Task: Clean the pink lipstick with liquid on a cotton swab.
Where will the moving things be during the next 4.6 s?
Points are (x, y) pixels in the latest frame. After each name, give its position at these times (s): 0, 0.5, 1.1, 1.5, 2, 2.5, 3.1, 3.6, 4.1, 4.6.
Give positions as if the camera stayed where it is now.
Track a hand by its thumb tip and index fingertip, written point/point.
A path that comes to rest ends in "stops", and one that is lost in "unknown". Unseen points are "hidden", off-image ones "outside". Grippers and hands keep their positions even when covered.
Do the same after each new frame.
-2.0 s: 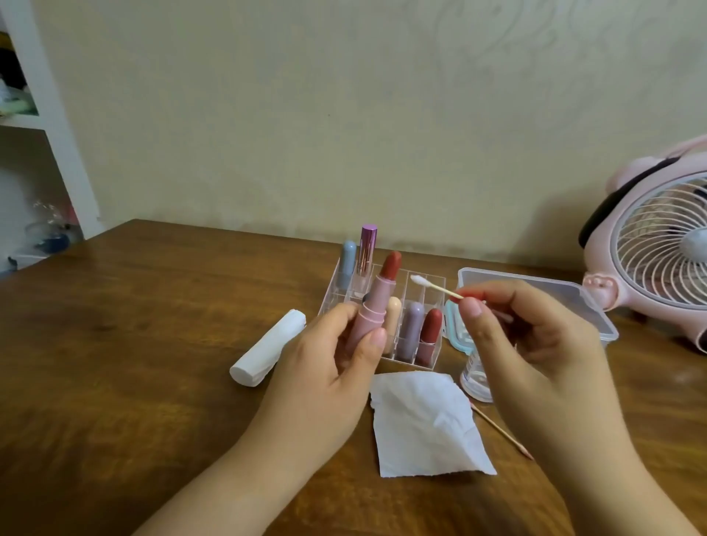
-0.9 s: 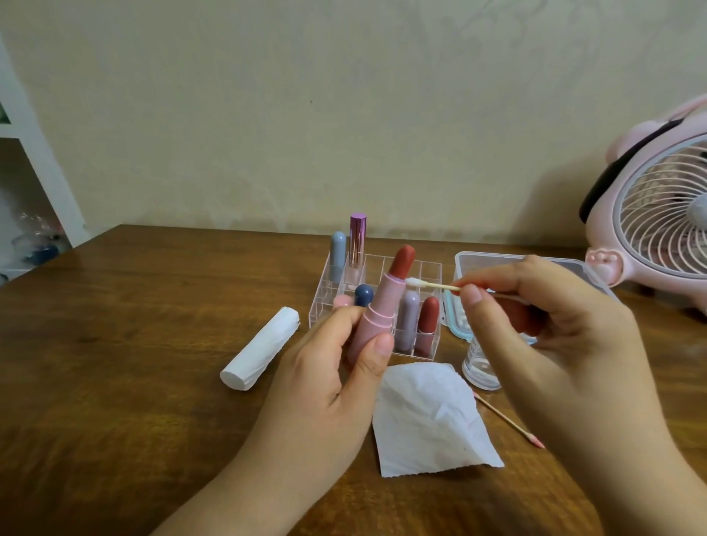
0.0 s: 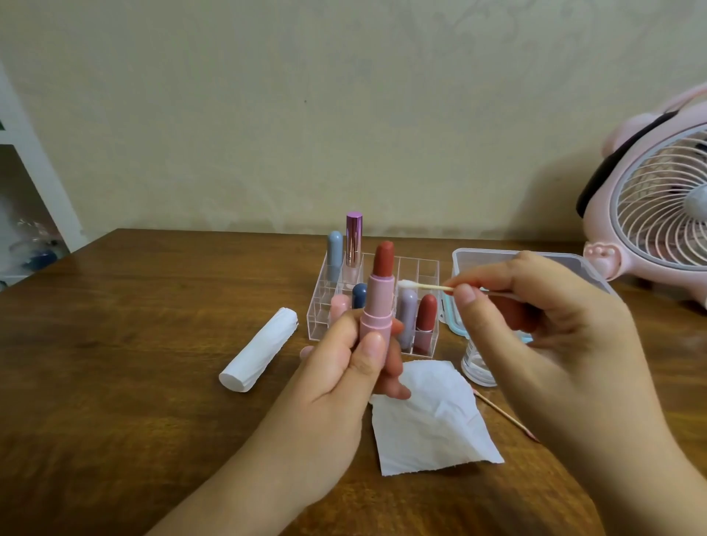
wooden cotton swab: (457, 290) (456, 290) (464, 288) (461, 289) (465, 289) (468, 288) (467, 289) (436, 306) (442, 318) (455, 297)
left hand: (389, 327)/(419, 331) (394, 338)/(408, 317) (393, 336)/(417, 336) (405, 336)/(416, 330) (399, 341)/(411, 315) (394, 319)/(424, 333) (394, 341)/(414, 319) (390, 321)/(422, 339) (378, 327)/(423, 347) (381, 331)/(429, 345)
right hand: (464, 289)/(444, 298) (459, 289)/(441, 296) (469, 287)/(452, 297) (464, 288)/(449, 298) (468, 290)/(452, 302) (470, 288)/(457, 303) (471, 288)/(455, 300) (438, 309)/(420, 316) (441, 317)/(425, 331) (459, 303)/(440, 313)

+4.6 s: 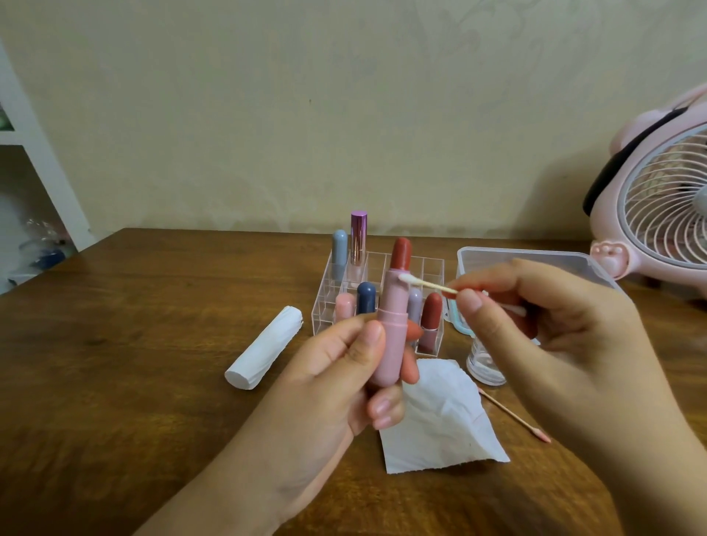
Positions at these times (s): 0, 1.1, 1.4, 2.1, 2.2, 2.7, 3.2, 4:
wooden cotton swab: (462, 294) (452, 308) (455, 309) (447, 313) (448, 311) (446, 315) (452, 307) (445, 313)
left hand: (387, 328)/(435, 343) (396, 335)/(431, 346) (400, 338)/(428, 349) (378, 323)/(424, 326) (387, 326)/(426, 328) (392, 330)/(430, 349) (394, 329)/(422, 349) (388, 333)/(419, 329)
right hand: (465, 300)/(447, 311) (454, 313)/(443, 324) (448, 316)/(451, 334) (439, 323)/(437, 334) (448, 318)/(432, 327) (451, 316)/(431, 330) (457, 313)/(438, 326) (444, 316)/(427, 329)

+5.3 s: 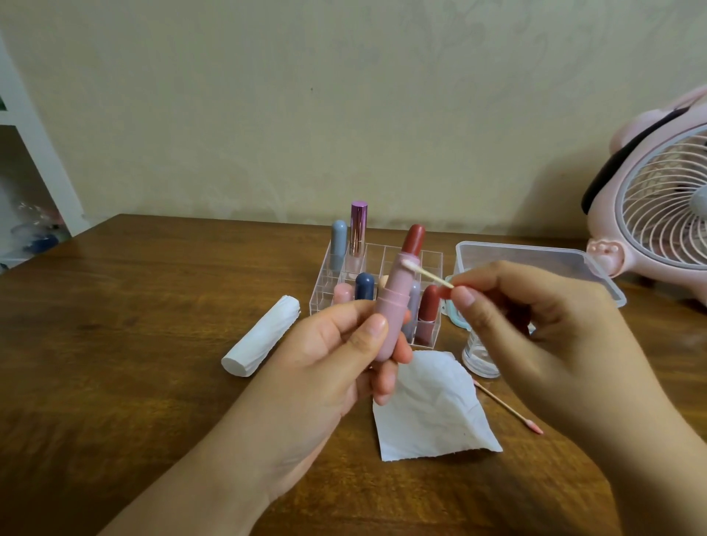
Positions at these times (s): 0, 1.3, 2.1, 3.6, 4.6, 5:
wooden cotton swab: (455, 288) (445, 303) (457, 285) (447, 295) (454, 290) (440, 307)
left hand: (389, 322)/(424, 331) (384, 319)/(421, 329) (405, 314)/(419, 321) (397, 313)/(415, 324) (394, 328)/(404, 316) (390, 322)/(403, 302)
right hand: (445, 300)/(438, 306) (447, 308)/(431, 325) (454, 295)/(441, 307) (447, 301)/(445, 313) (453, 299)/(450, 312) (434, 318)/(443, 333)

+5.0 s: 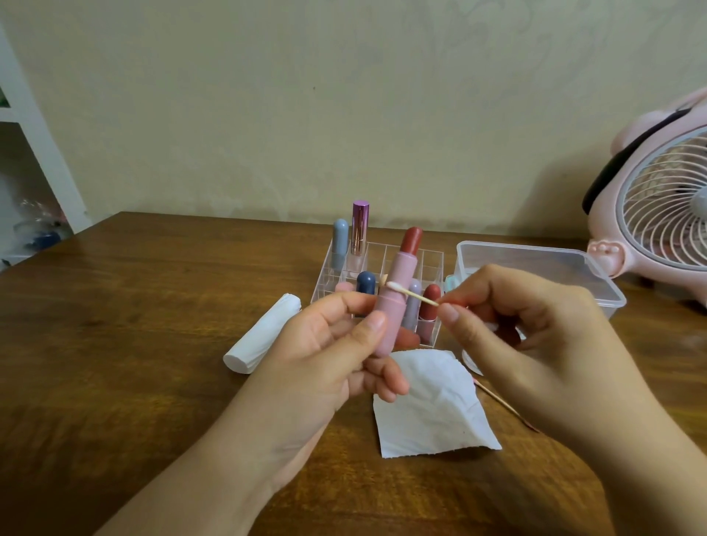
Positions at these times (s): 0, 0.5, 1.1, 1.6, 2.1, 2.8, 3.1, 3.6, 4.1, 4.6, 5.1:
wooden cotton swab: (441, 306) (455, 284) (442, 302) (457, 286) (455, 286) (434, 309) (434, 310) (434, 312) (447, 296) (435, 309) (445, 299)
left hand: (391, 320)/(404, 301) (386, 318)/(417, 322) (393, 304)/(422, 329) (395, 327)/(411, 322) (397, 324)/(414, 312) (413, 327)/(419, 299) (398, 315)/(417, 315) (398, 321)/(417, 319) (391, 320)/(415, 319) (399, 320)/(422, 312) (394, 321)/(414, 324)
right hand: (435, 316)/(443, 331) (450, 292)/(452, 304) (440, 306)/(446, 320) (458, 294)/(458, 307) (458, 293)/(455, 308) (435, 314)/(439, 329) (437, 317)/(437, 331) (432, 318)/(439, 333) (442, 302)/(448, 316) (440, 316)/(437, 332) (446, 307)/(443, 319)

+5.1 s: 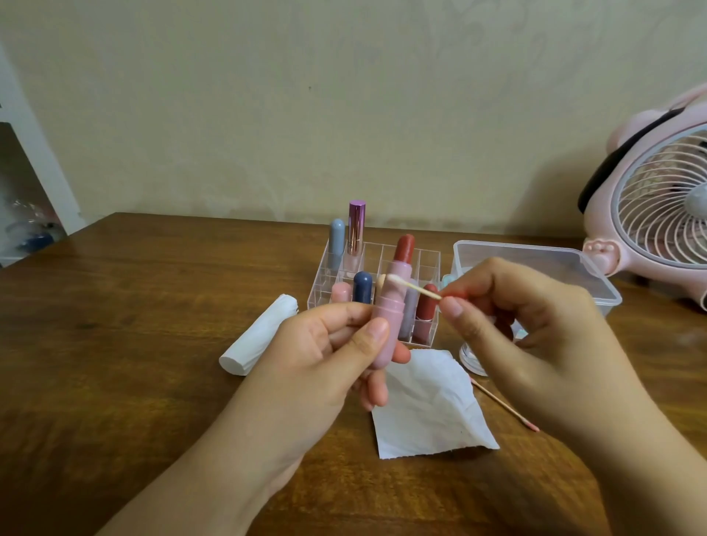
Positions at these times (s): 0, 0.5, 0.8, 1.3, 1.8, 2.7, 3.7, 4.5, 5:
wooden cotton swab: (442, 298) (451, 291) (439, 306) (445, 298) (451, 290) (432, 312) (451, 290) (456, 284) (444, 292)
left hand: (390, 322)/(411, 324) (391, 315)/(411, 326) (395, 310)/(413, 328) (387, 319)/(411, 330) (392, 325)/(414, 325) (396, 327)/(406, 304) (393, 324)/(418, 333) (385, 322)/(426, 342) (397, 320)/(413, 334)
right hand: (443, 307)/(440, 318) (441, 299)/(449, 313) (437, 309)/(439, 326) (447, 301)/(435, 321) (448, 295)/(438, 314) (435, 316)/(431, 339) (454, 293)/(443, 308) (460, 288)/(448, 303) (440, 294)/(438, 315)

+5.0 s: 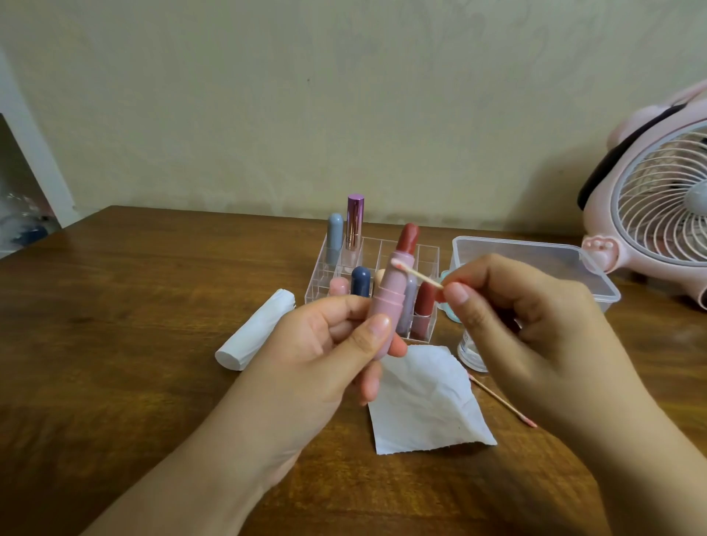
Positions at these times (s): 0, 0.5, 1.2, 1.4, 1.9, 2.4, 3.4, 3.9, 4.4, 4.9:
wooden cotton swab: (444, 287) (436, 302) (441, 292) (438, 295) (446, 282) (435, 293) (436, 294) (450, 280) (443, 284) (425, 304)
left hand: (396, 315)/(412, 330) (386, 314)/(414, 338) (388, 316)/(409, 323) (394, 304)/(411, 327) (386, 314)/(407, 321) (391, 320)/(389, 300) (390, 301)/(414, 343) (388, 314)/(416, 337) (396, 325)/(394, 298) (388, 305)/(414, 302)
right hand: (440, 289)/(437, 310) (441, 304)/(430, 327) (436, 297)/(435, 314) (442, 297)/(432, 316) (450, 288)/(435, 305) (438, 295)/(428, 315) (443, 293)/(431, 312) (453, 285)/(437, 303) (447, 287)/(434, 305) (429, 307)/(427, 330)

